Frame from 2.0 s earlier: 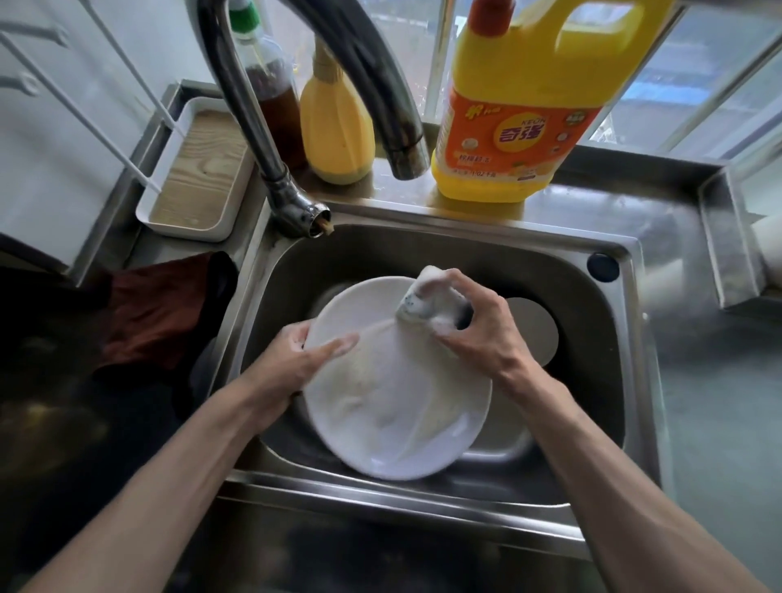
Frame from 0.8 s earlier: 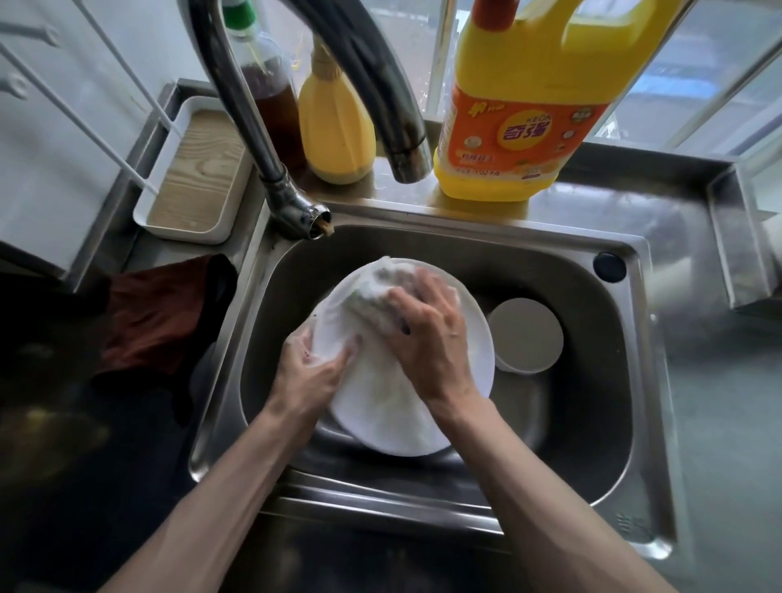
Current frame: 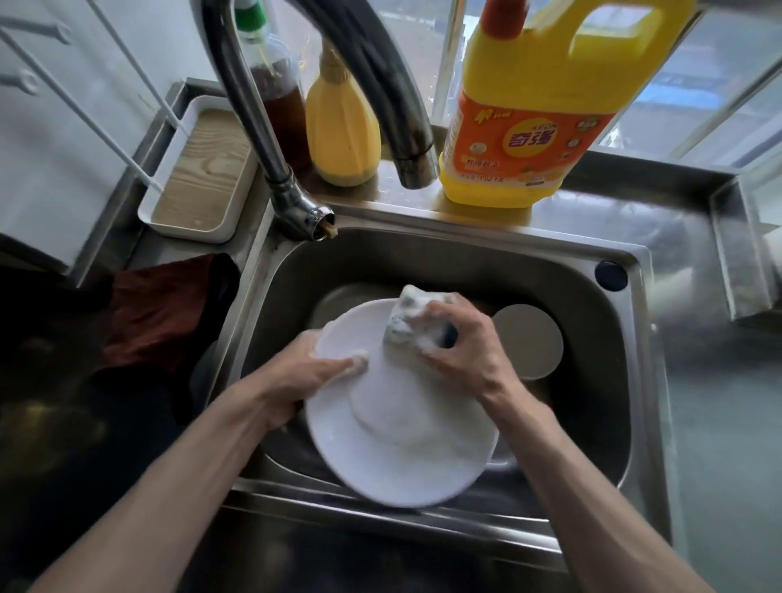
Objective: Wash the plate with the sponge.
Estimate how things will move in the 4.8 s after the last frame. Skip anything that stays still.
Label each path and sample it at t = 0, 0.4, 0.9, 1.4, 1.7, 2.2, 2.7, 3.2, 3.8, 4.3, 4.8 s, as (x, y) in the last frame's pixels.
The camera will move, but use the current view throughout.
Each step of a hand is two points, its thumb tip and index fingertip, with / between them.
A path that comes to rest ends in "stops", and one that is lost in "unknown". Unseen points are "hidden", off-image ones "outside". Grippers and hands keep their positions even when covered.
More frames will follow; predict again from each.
white plate: (402, 402) (403, 364) (373, 336) (386, 348) (397, 355) (407, 356) (409, 353) (400, 360) (394, 357) (410, 377) (410, 384)
green soapy sponge: (415, 318) (362, 313) (419, 346) (427, 310) (361, 338) (433, 293) (365, 351) (381, 346) (405, 330) (378, 323) (389, 292)
left hand: (376, 365)/(372, 349) (367, 354)/(359, 327) (334, 329)/(318, 307) (331, 320)/(335, 304) (332, 318)/(344, 310) (352, 316)/(363, 309) (334, 311)/(354, 308) (330, 320)/(348, 314) (331, 321)/(344, 312) (345, 323)/(364, 325) (375, 356)/(367, 331)
right hand: (413, 341)/(415, 320) (357, 330)/(357, 322) (401, 343)/(416, 348) (410, 317)/(429, 329) (368, 357)/(367, 350) (441, 318)/(435, 291) (374, 375)/(373, 366) (376, 353)/(392, 356) (425, 328)/(422, 306) (390, 348)/(395, 353) (399, 321)/(403, 303)

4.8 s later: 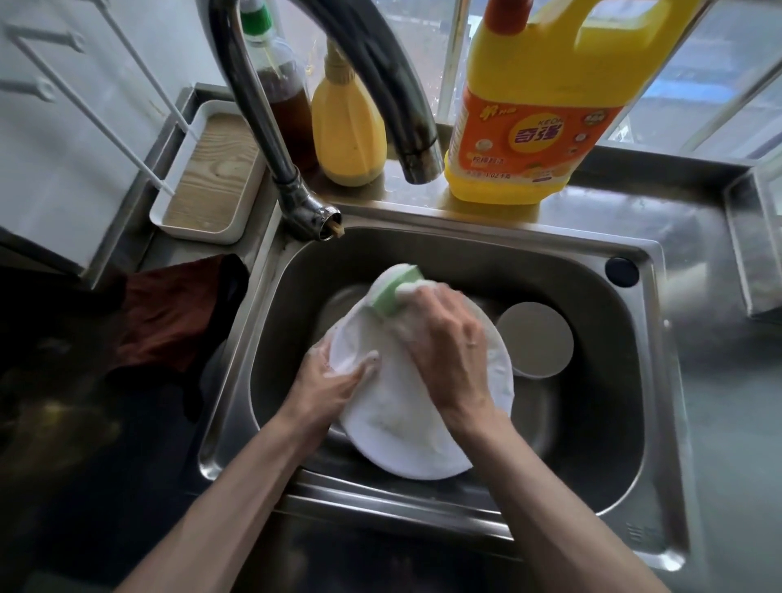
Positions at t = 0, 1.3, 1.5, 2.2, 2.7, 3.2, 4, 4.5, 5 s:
white plate: (418, 383) (411, 364) (417, 381) (402, 354) (407, 364) (407, 346) (404, 347) (384, 327) (409, 359)
green soapy sponge: (396, 291) (473, 301) (447, 293) (465, 292) (437, 277) (477, 300) (438, 303) (443, 369) (511, 334)
left hand: (383, 355)/(374, 330) (377, 361)/(364, 322) (378, 359)/(378, 348) (361, 339)/(353, 327) (373, 328)/(364, 320) (373, 351)/(366, 322) (353, 331)/(356, 319) (357, 341)/(345, 319) (381, 394)/(406, 338)
right hand: (406, 320)/(410, 302) (460, 309)/(482, 282) (444, 315)/(446, 281) (458, 299)/(474, 282) (438, 294)/(444, 271) (475, 324)/(480, 295) (428, 316)/(440, 305) (434, 387)/(443, 354) (477, 340)/(466, 327)

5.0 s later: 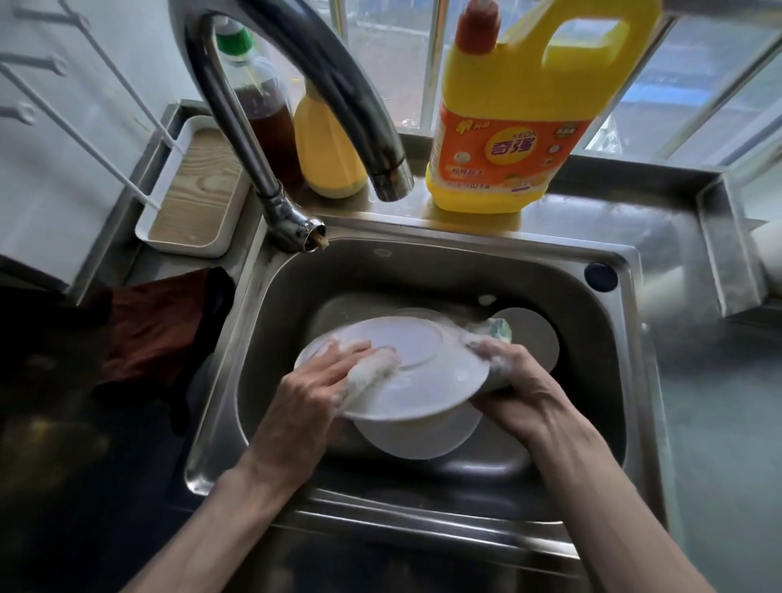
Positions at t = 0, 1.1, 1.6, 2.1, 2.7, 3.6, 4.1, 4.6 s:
white plate: (395, 367) (409, 381) (401, 376) (388, 367) (369, 353) (394, 373) (392, 379) (396, 369)
green soapy sponge: (494, 340) (489, 306) (361, 299) (445, 296) (444, 297) (443, 276) (396, 290) (465, 293)
left hand: (368, 403)/(391, 347) (390, 390)/(388, 364) (391, 384)/(379, 356) (381, 384)/(378, 364) (359, 375)/(357, 345) (393, 380)/(381, 355) (397, 382)/(383, 361) (387, 384)/(372, 351)
right hand: (461, 347)/(451, 334) (471, 308)/(504, 282) (367, 297)/(345, 275) (440, 274)/(447, 259) (443, 277)/(433, 289) (437, 265)/(437, 282) (376, 297)/(399, 294) (463, 275)/(453, 300)

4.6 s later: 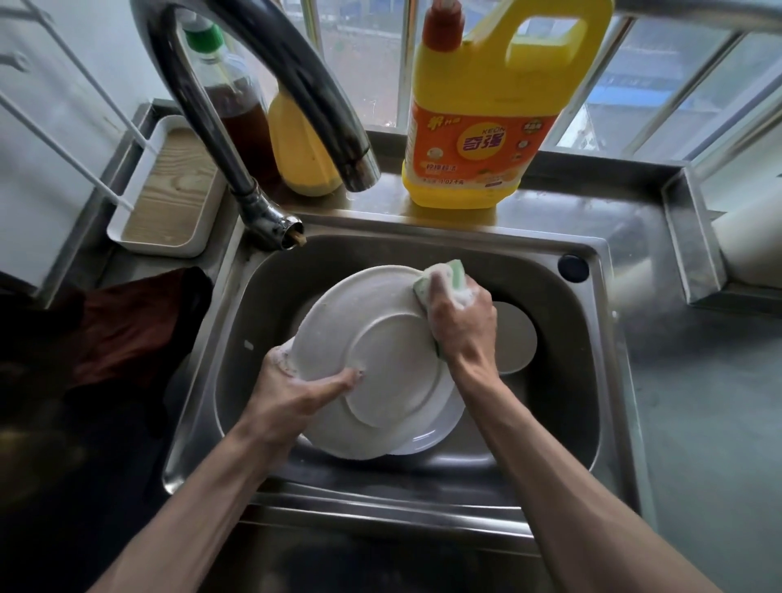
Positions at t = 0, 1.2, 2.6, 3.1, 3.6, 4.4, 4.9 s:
white plate: (375, 362) (369, 374) (366, 356) (386, 370) (361, 353) (378, 365) (365, 348)
green soapy sponge: (442, 286) (385, 281) (436, 280) (347, 284) (438, 289) (413, 280) (415, 321)
left hand: (367, 377)/(352, 346) (369, 364)/(352, 336) (357, 365)/(344, 338) (387, 368)/(366, 335) (356, 382)/(345, 346) (370, 376)/(357, 348) (315, 320)/(338, 317)
right hand: (440, 268)/(431, 294) (380, 291)/(398, 236) (422, 269)/(421, 262) (330, 306)/(340, 271) (426, 284)/(433, 275) (417, 293)/(419, 261) (409, 342)/(416, 332)

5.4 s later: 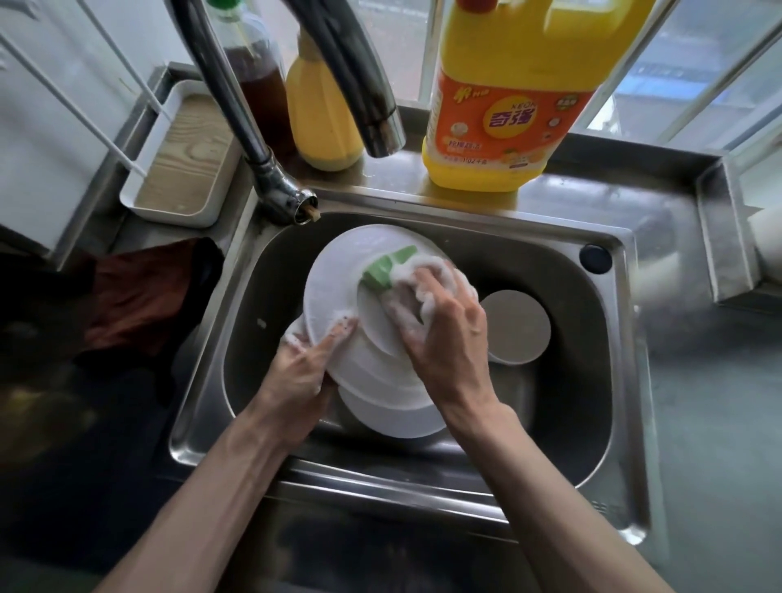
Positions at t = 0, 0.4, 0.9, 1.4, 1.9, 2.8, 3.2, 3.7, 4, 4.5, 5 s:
white plate: (382, 317) (387, 317) (378, 333) (386, 335) (400, 358) (375, 329) (398, 368) (382, 345) (356, 313) (371, 332) (362, 329)
green soapy sponge: (393, 271) (428, 267) (354, 308) (430, 291) (421, 293) (444, 283) (397, 284) (426, 303) (426, 341) (385, 293) (454, 332)
left hand: (352, 321)/(357, 303) (364, 324)/(364, 296) (359, 338)/(360, 305) (358, 344)/(358, 312) (378, 364)/(379, 334) (369, 361)/(359, 320) (383, 362)/(374, 323) (369, 349)/(360, 318) (348, 323)/(328, 288) (351, 337)/(348, 310) (355, 343)/(346, 318)
right hand: (389, 295)/(400, 288) (419, 279)/(429, 275) (361, 329)/(360, 308) (426, 284)/(438, 287) (408, 294)/(418, 267) (431, 286)/(439, 274) (384, 304)/(392, 283) (426, 281)/(434, 304) (421, 332)/(433, 340) (382, 311)/(387, 298) (439, 347)/(450, 322)

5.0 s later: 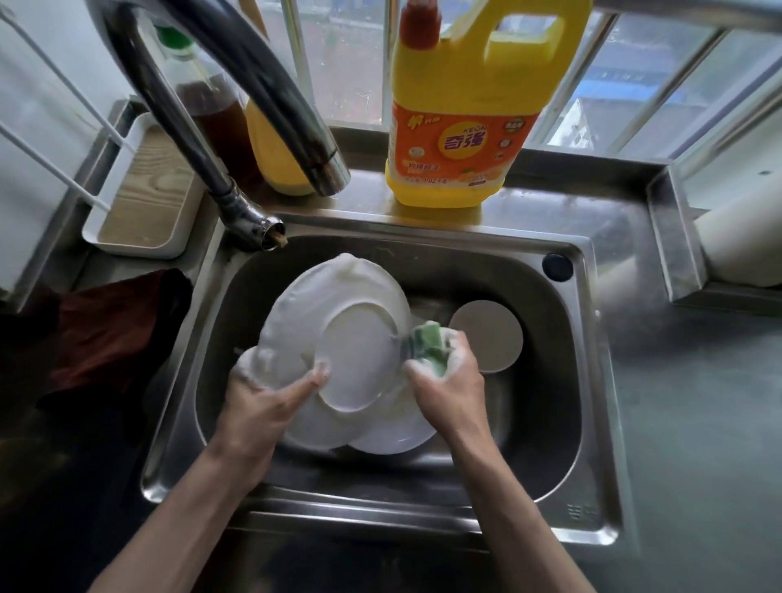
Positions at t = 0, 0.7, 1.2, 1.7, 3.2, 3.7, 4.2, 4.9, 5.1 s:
white plate: (334, 351) (449, 384) (448, 378) (458, 391) stops
green soapy sponge: (426, 347) (529, 312) (488, 341) (484, 338) (471, 339) (448, 344) (438, 351) (440, 352) (446, 344)
white plate: (397, 428) (397, 428) (397, 428) (397, 428) (397, 428) (354, 378) (357, 382) (337, 356) (306, 321)
left hand: (327, 366)/(318, 341) (430, 422)/(484, 414) (419, 439)/(436, 430) (439, 413)/(448, 368) (279, 365)/(280, 347) (335, 387)/(288, 339) (329, 380)/(289, 353) (307, 333)/(290, 324) (281, 310)/(257, 305)
right hand: (413, 363)/(422, 338) (503, 325)/(510, 307) (483, 359)/(493, 315) (492, 357)/(500, 306) (491, 343)/(482, 314) (411, 375)/(447, 306) (405, 373)/(435, 305) (413, 371)/(439, 306) (425, 356)/(447, 303)

